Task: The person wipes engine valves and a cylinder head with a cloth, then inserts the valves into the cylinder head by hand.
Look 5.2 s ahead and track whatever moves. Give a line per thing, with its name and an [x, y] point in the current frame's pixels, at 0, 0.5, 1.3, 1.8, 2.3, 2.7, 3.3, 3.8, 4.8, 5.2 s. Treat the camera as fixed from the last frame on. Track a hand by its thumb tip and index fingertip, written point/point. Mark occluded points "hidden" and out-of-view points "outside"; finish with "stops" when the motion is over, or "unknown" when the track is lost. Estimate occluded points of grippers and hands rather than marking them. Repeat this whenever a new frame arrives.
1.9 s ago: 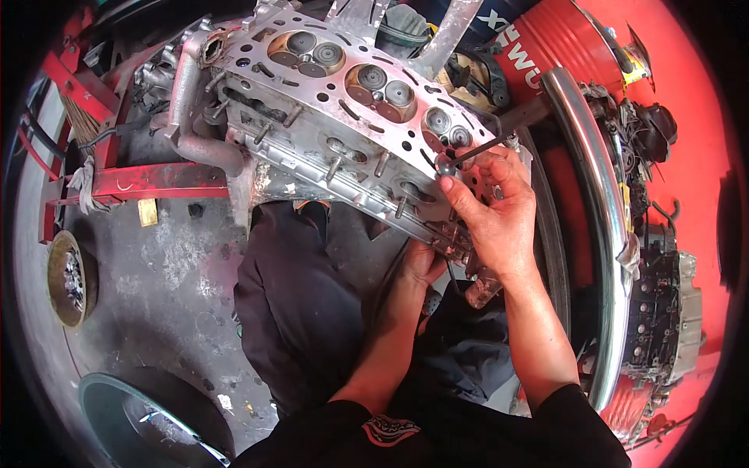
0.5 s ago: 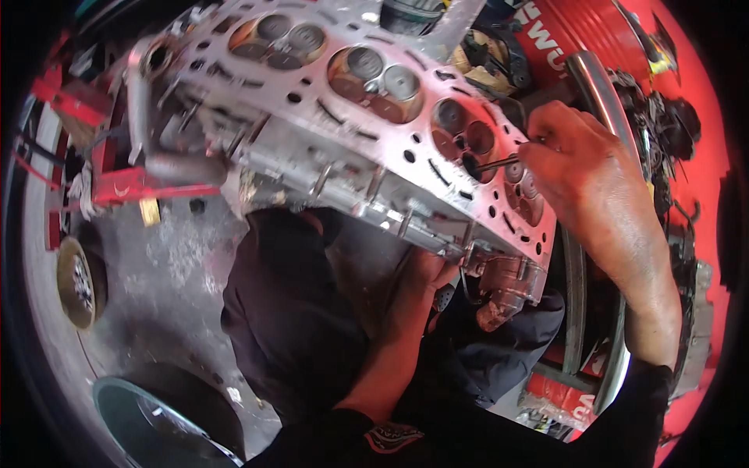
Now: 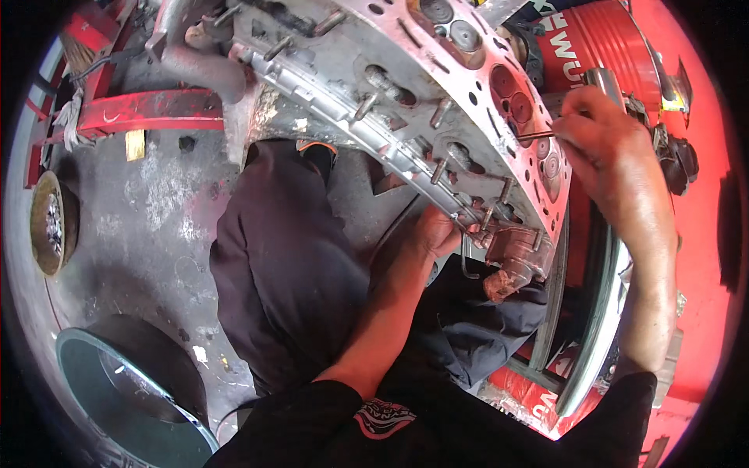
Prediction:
engine valve: [541, 136] [559, 125] [560, 116] [550, 122] [547, 118] [535, 105] [514, 126] stops
black rubber hose: [463, 259] hidden hidden [451, 267] [455, 263] [456, 254] [459, 253] [455, 245] [455, 248] [464, 250]
left hand: [456, 186]/[475, 186] [418, 199]/[441, 196] [416, 202]/[440, 201] [436, 193]/[461, 190] [437, 191]/[466, 187] [441, 188]/[462, 184] [462, 182]/[475, 182] [458, 193]/[469, 179] [446, 183]/[466, 175] [449, 184]/[471, 174]
right hand: [571, 149]/[573, 136] [573, 153]/[578, 133] [568, 161]/[579, 133] [569, 163]/[575, 135] [556, 142]/[566, 133] [563, 133]/[564, 121] [513, 164]/[522, 134] [509, 244]/[549, 188] [518, 235]/[546, 188] [518, 238]/[548, 195]

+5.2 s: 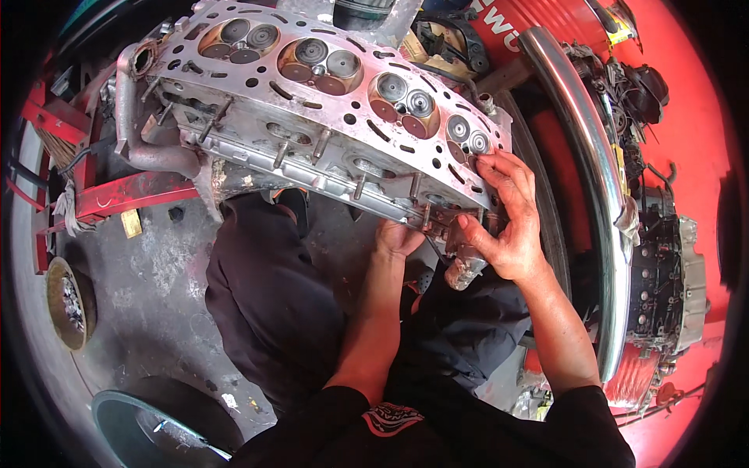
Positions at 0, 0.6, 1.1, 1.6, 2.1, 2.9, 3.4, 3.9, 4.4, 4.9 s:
black rubber hose: [434, 248] [431, 249] [411, 249] [375, 263] [383, 261] [418, 262] [423, 261] [418, 260] [414, 260] [422, 265]
left hand: [401, 192]/[422, 176] [397, 190]/[419, 179] [388, 202]/[399, 182] [385, 200]/[405, 178] [388, 203]/[409, 188] [411, 213]/[423, 195] [412, 210]/[424, 193] [428, 225]/[430, 192] [427, 218]/[432, 196] [421, 204]/[438, 195]

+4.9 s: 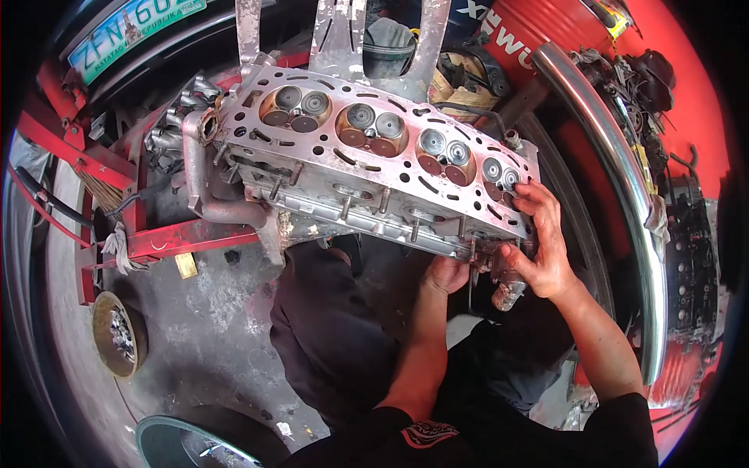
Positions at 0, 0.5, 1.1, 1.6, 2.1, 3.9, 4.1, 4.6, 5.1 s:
black rubber hose: [470, 292] [458, 292] [416, 269] [418, 268] [413, 273] hidden hidden hidden [460, 292]
left hand: [466, 237]/[480, 227] [432, 227]/[454, 224] [367, 241]/[371, 231] [357, 235]/[390, 197] [356, 231]/[393, 192] [438, 285]/[437, 274] [415, 284]/[415, 271] [414, 283]/[414, 267] [435, 252]/[444, 232]
right hand: [508, 251]/[520, 207] [505, 255]/[516, 206] [501, 248]/[513, 203] [507, 244]/[507, 193] [508, 245]/[508, 194] [462, 295]/[462, 282] [464, 288]/[441, 290] [484, 283]/[467, 279] [525, 255]/[525, 241]

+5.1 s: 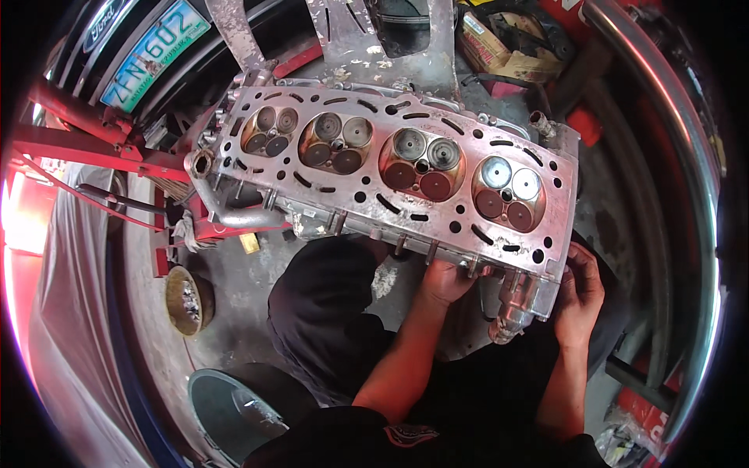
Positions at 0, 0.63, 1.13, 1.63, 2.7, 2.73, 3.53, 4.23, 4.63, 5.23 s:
black rubber hose: [483, 298] [502, 299] [505, 298] [506, 297] [517, 300] [517, 301] [507, 302] [503, 299] [491, 297] [498, 302]
left hand: [462, 251]/[476, 228] [478, 233]/[503, 219] [477, 235]/[503, 226] [470, 239]/[494, 229] [476, 234]/[504, 218] [475, 234]/[504, 217] [474, 231]/[505, 227] [473, 229]/[496, 217] [478, 230]/[497, 219] [481, 236]/[503, 225]
right hand: [564, 269]/[566, 252] [566, 253]/[567, 233] [523, 216]/[547, 213] [525, 223]/[547, 215] [534, 224]/[555, 216] [534, 225]/[555, 216] [534, 226]/[556, 215] [533, 222]/[557, 211] stops

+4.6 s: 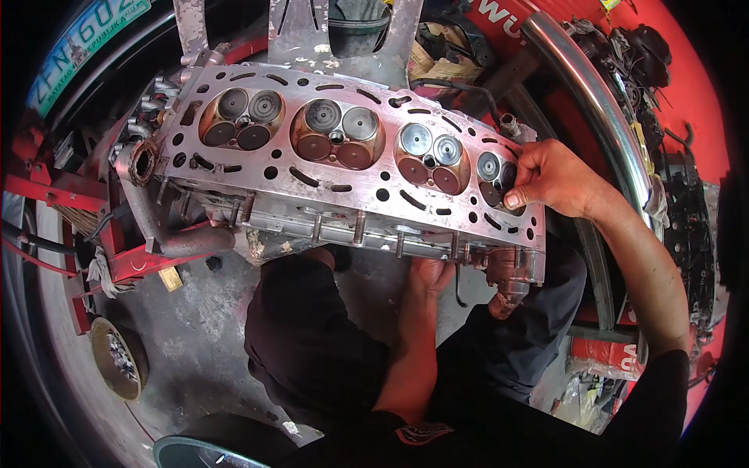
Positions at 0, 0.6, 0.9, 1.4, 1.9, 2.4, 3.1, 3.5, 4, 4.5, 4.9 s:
black rubber hose: [458, 285] [465, 289] [467, 291] [467, 287] [473, 285] [466, 287] [460, 288] [475, 282] [483, 284] [473, 284] [459, 286]
left hand: [434, 226]/[449, 214] [436, 231]/[455, 218] [437, 234]/[460, 224] [433, 231]/[448, 214] [435, 221]/[459, 208] [425, 224]/[453, 211] [433, 228]/[450, 214] [440, 226]/[452, 208] [435, 227]/[459, 214] [436, 225]/[456, 209] [441, 232]/[445, 213]

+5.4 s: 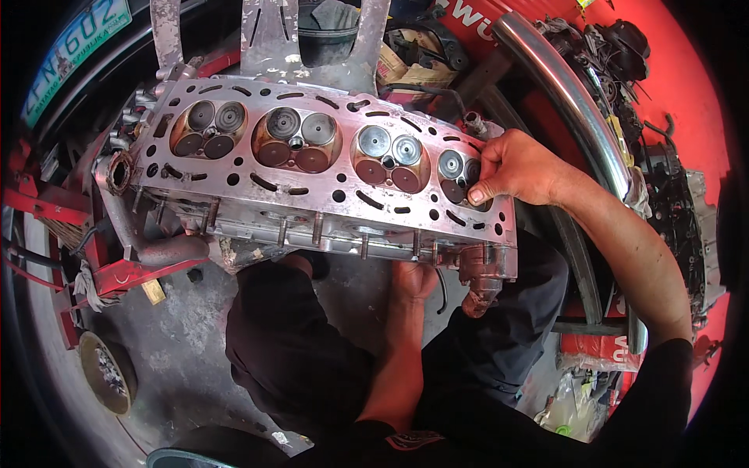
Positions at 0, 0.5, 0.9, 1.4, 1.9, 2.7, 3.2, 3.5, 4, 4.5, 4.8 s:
black rubber hose: [444, 288] [448, 286] [457, 286] [449, 287] [438, 284] [455, 286] [437, 285] [455, 282] [461, 282] [447, 282] [441, 285]

